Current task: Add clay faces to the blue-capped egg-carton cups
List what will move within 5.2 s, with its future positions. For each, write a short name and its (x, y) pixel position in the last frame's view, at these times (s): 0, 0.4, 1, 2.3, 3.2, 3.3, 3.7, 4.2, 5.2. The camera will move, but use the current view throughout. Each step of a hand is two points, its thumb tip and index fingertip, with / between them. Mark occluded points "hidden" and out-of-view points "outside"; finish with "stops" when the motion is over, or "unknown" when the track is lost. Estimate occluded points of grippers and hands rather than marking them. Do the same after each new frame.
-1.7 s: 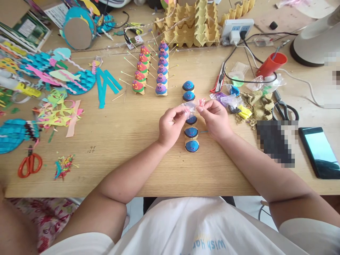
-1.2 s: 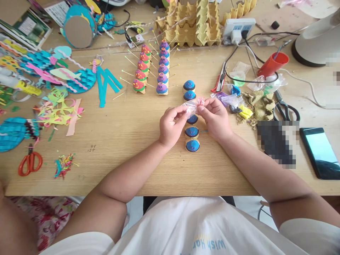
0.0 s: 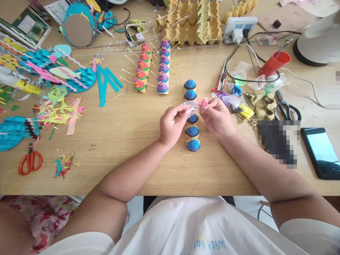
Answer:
right hand: (201, 106)/(211, 108) (199, 108)/(208, 104) (210, 97)/(210, 102) (208, 100)/(207, 104) (204, 104)/(205, 107) (203, 105)/(206, 108) (201, 105)/(203, 104) (206, 101)/(206, 104) (202, 104)/(203, 104)

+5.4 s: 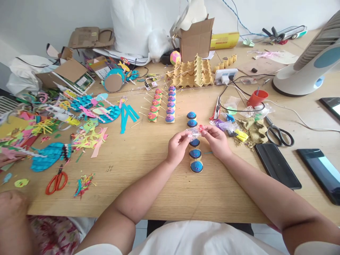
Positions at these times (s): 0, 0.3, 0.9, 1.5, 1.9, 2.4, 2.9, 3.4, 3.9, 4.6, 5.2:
right hand: (201, 131)/(201, 129) (201, 132)/(198, 131) (199, 135)/(203, 136) (199, 134)/(197, 136) (198, 137)/(202, 137) (198, 136)/(197, 134) (199, 133)/(200, 134) (201, 132)/(204, 136) (199, 134)/(199, 134) stops

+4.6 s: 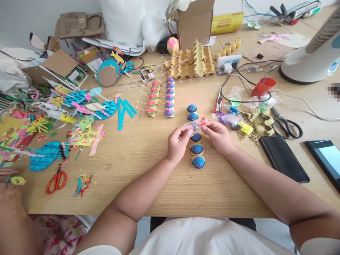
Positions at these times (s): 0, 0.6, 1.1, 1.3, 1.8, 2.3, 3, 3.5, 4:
right hand: (201, 128)/(201, 127) (202, 127)/(202, 127) (202, 127)/(205, 128) (202, 127)/(202, 126) (203, 125)/(202, 125) (202, 125)/(207, 128) (206, 124)/(204, 127) (206, 124)/(203, 126) (204, 128)/(209, 130)

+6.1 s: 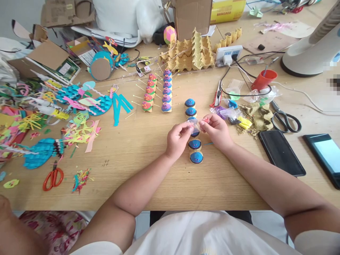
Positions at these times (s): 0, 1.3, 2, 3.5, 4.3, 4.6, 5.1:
right hand: (199, 122)/(203, 123) (206, 116)/(204, 121) (203, 118)/(200, 117) (205, 116)/(205, 121) (203, 118)/(204, 123) stops

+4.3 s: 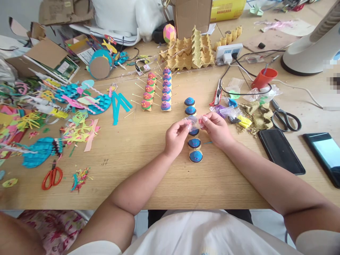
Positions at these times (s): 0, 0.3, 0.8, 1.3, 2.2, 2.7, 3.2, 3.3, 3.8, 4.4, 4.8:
right hand: (202, 117)/(204, 122) (202, 116)/(202, 121) (201, 118)/(202, 119) (201, 118)/(202, 120) (204, 116)/(204, 119) (204, 116)/(204, 119) (204, 116)/(204, 120) (204, 116)/(204, 120) (204, 116)/(205, 119) (203, 118)/(200, 116) (206, 113)/(206, 117)

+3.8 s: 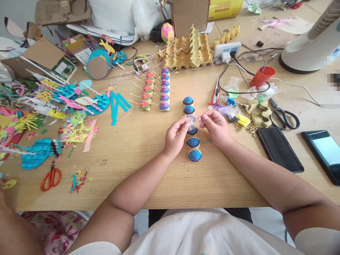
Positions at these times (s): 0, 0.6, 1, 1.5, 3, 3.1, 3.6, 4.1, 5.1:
right hand: (202, 114)/(203, 118) (201, 117)/(199, 115) (204, 112)/(205, 116) (203, 113)/(203, 113) (198, 119)/(197, 119) (198, 120)/(198, 119) (198, 121)/(202, 121) (195, 122)/(193, 117) (199, 118)/(202, 118)

